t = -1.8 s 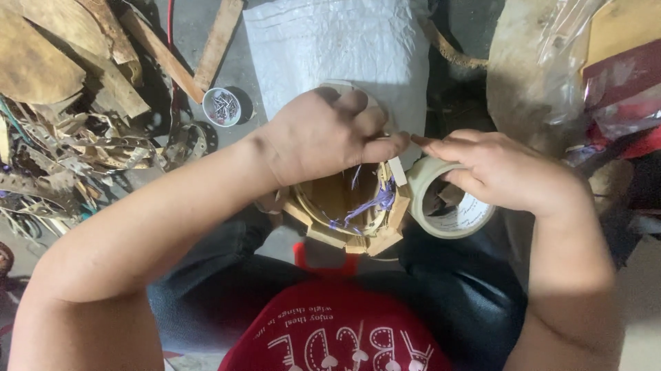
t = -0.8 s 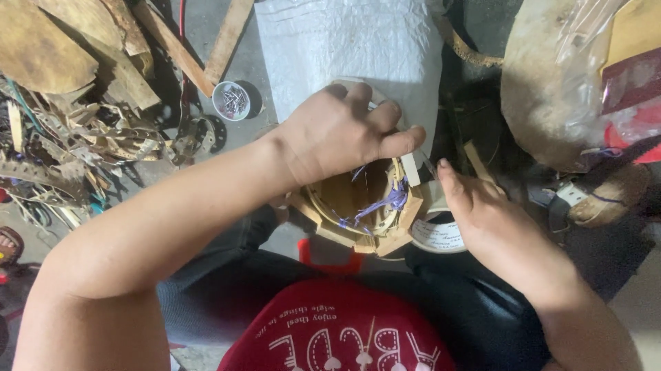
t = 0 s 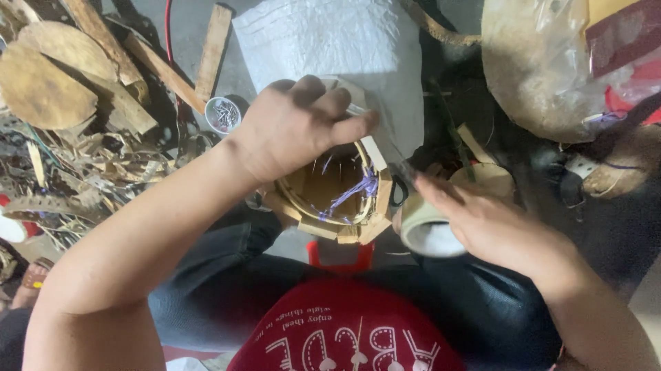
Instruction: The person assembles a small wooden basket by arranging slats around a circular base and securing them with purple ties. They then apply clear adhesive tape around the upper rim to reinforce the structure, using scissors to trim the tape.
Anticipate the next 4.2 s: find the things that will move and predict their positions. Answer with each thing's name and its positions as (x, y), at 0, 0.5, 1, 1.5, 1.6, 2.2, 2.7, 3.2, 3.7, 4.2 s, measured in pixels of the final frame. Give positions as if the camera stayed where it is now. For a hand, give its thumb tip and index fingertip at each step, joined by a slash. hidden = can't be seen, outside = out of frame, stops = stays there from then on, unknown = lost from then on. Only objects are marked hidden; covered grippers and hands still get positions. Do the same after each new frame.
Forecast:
wooden slat basket: (333, 170) (340, 163) (346, 163) (345, 152) (347, 151) (351, 150) (349, 157) (348, 162) (351, 170) (340, 171)
roll of clear tape: (436, 222) (428, 166) (438, 191) (441, 196) (441, 196) (429, 212) (429, 206) (429, 204) (446, 148) (443, 162)
left hand: (321, 110)/(370, 112) (304, 109)/(322, 101) (352, 165)/(389, 173) (349, 133)/(388, 156) (359, 142)/(386, 150) (371, 155)/(380, 150) (360, 154)/(391, 134) (354, 130)/(380, 120) (356, 150)/(364, 116) (374, 147)/(394, 139)
right hand: (458, 223)/(418, 178) (451, 178)/(412, 162) (444, 178)/(406, 152) (438, 184)/(408, 157) (438, 187)/(409, 161) (439, 195)/(404, 164) (451, 202)/(431, 186) (443, 198)/(424, 175) (460, 126)/(434, 121) (419, 194)/(415, 139)

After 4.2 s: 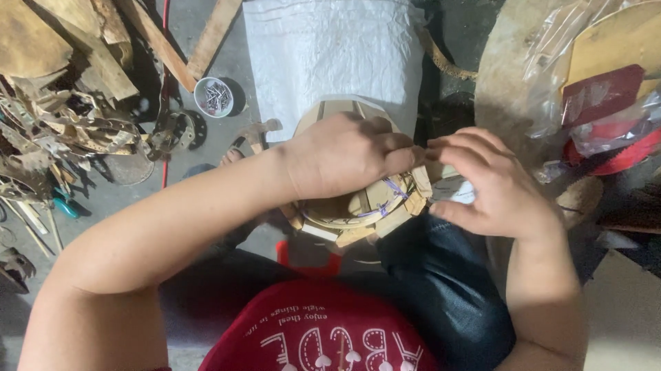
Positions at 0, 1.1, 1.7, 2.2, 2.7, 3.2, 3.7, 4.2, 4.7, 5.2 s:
wooden slat basket: (356, 177) (353, 174) (372, 170) (377, 167) (369, 171) (357, 175) (338, 183) (340, 185) (342, 189) (345, 193)
roll of clear tape: (452, 183) (437, 179) (441, 220) (418, 224) (447, 175) (437, 184) (428, 179) (429, 177) hidden hidden
left hand: (392, 159)/(416, 156) (378, 170)/(414, 182) (375, 155)/(418, 174) (384, 149)/(414, 168) (345, 134)/(397, 124) (377, 178)/(412, 156) (387, 162)/(422, 153) (391, 161)/(422, 155) (397, 156)/(422, 157) (404, 192)/(407, 169)
right hand: (428, 210)/(427, 158) (428, 222)/(433, 157) (438, 202)/(424, 191) (431, 231)/(419, 203) (457, 152)/(435, 134) (406, 220)/(430, 162) (378, 203)/(416, 163) (389, 199)/(425, 177) (384, 188)/(409, 173) (381, 181)/(406, 165)

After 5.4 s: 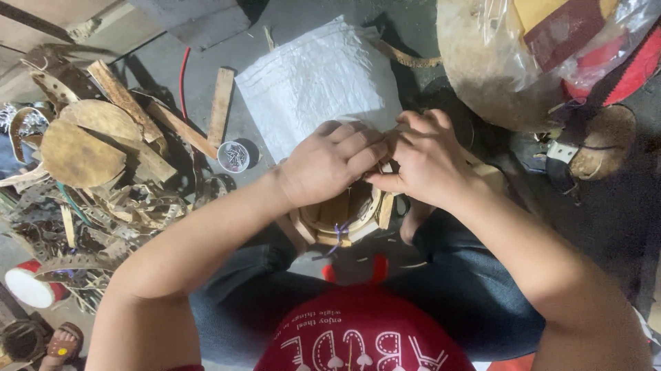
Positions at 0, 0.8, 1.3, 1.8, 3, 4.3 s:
wooden slat basket: (341, 191) (339, 190) (348, 177) (345, 179) (351, 177) (313, 165)
roll of clear tape: hidden (417, 175) (419, 194) (414, 208) (406, 237) (405, 134)
left hand: (381, 168)/(378, 152) (376, 175)/(377, 168) (372, 183)/(378, 175) (364, 173)/(383, 173) (366, 161)/(382, 165) (312, 149)/(345, 102)
right hand: (370, 174)/(387, 151) (407, 182)/(403, 160) (417, 173)/(405, 179) (441, 215)/(396, 178) (401, 220)/(382, 213) (405, 113)/(369, 116)

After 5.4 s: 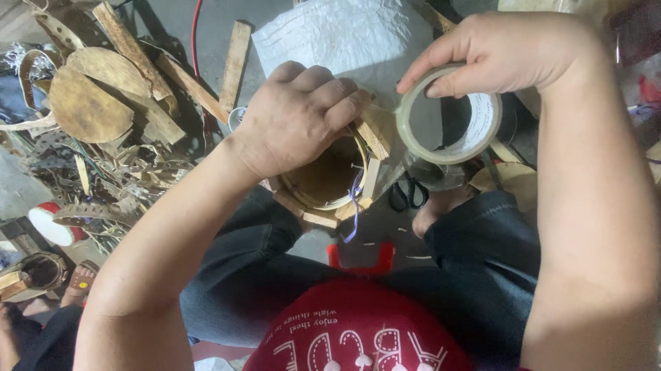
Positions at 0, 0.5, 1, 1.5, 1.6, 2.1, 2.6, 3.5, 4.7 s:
wooden slat basket: (325, 155) (319, 148) (319, 150) (319, 154) (320, 153) (316, 152) (314, 151) (309, 156) (317, 160)
roll of clear tape: (449, 113) (438, 113) (427, 115) (415, 83) (422, 80) (392, 77) (326, 39) (452, 92) hidden
left hand: (360, 111)/(363, 94) (408, 174)/(445, 185) (423, 192)/(427, 197) (418, 210)/(422, 218) (423, 179)/(425, 172) (434, 124)/(437, 134) (410, 112)/(417, 115) (407, 81)/(371, 102) (353, 86)/(401, 56)
right hand: (431, 90)/(401, 89) (418, 91)/(388, 89) (407, 96)/(377, 101) (392, 69)/(366, 73) (393, 68)/(371, 70) (399, 74)/(365, 68) unknown

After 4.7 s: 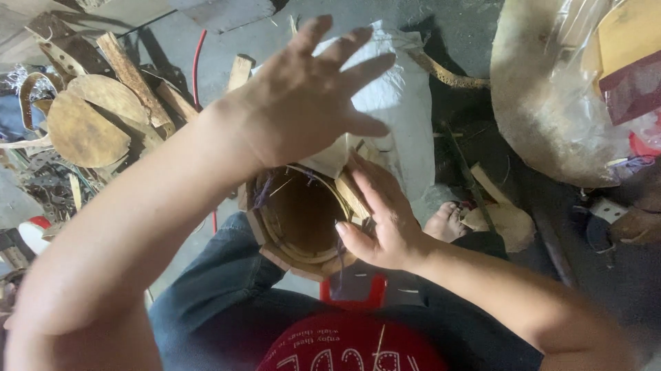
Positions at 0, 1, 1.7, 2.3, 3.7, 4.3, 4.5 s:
black scissors: (403, 229) (403, 229) (403, 229) (398, 222) (570, 244) (508, 209) (461, 205)
left hand: (345, 143)/(393, 118) (336, 128)/(294, 135) (294, 143)/(314, 135) (321, 192)/(328, 162) (358, 133)/(311, 143) (315, 133)/(288, 127) (291, 102)/(292, 111)
right hand: (339, 222)/(347, 160) (342, 222)/(347, 176) (340, 221)/(340, 176) (402, 217)/(414, 225) (597, 261)/(597, 256) (521, 226)/(518, 194) (466, 223)/(464, 197)

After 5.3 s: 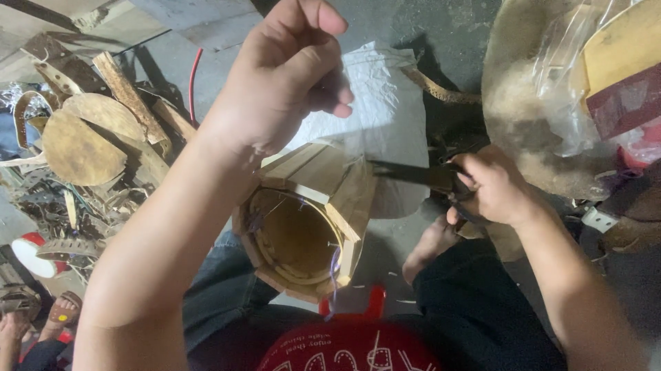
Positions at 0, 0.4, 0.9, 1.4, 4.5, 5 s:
black scissors: (434, 178) (427, 184) (402, 186) (396, 191) (531, 194) (517, 205)
right hand: (450, 202)/(448, 168) (446, 210)/(430, 165) (423, 223)/(409, 176) (418, 227)/(406, 175) (531, 218)/(541, 205) (502, 216)/(529, 200)

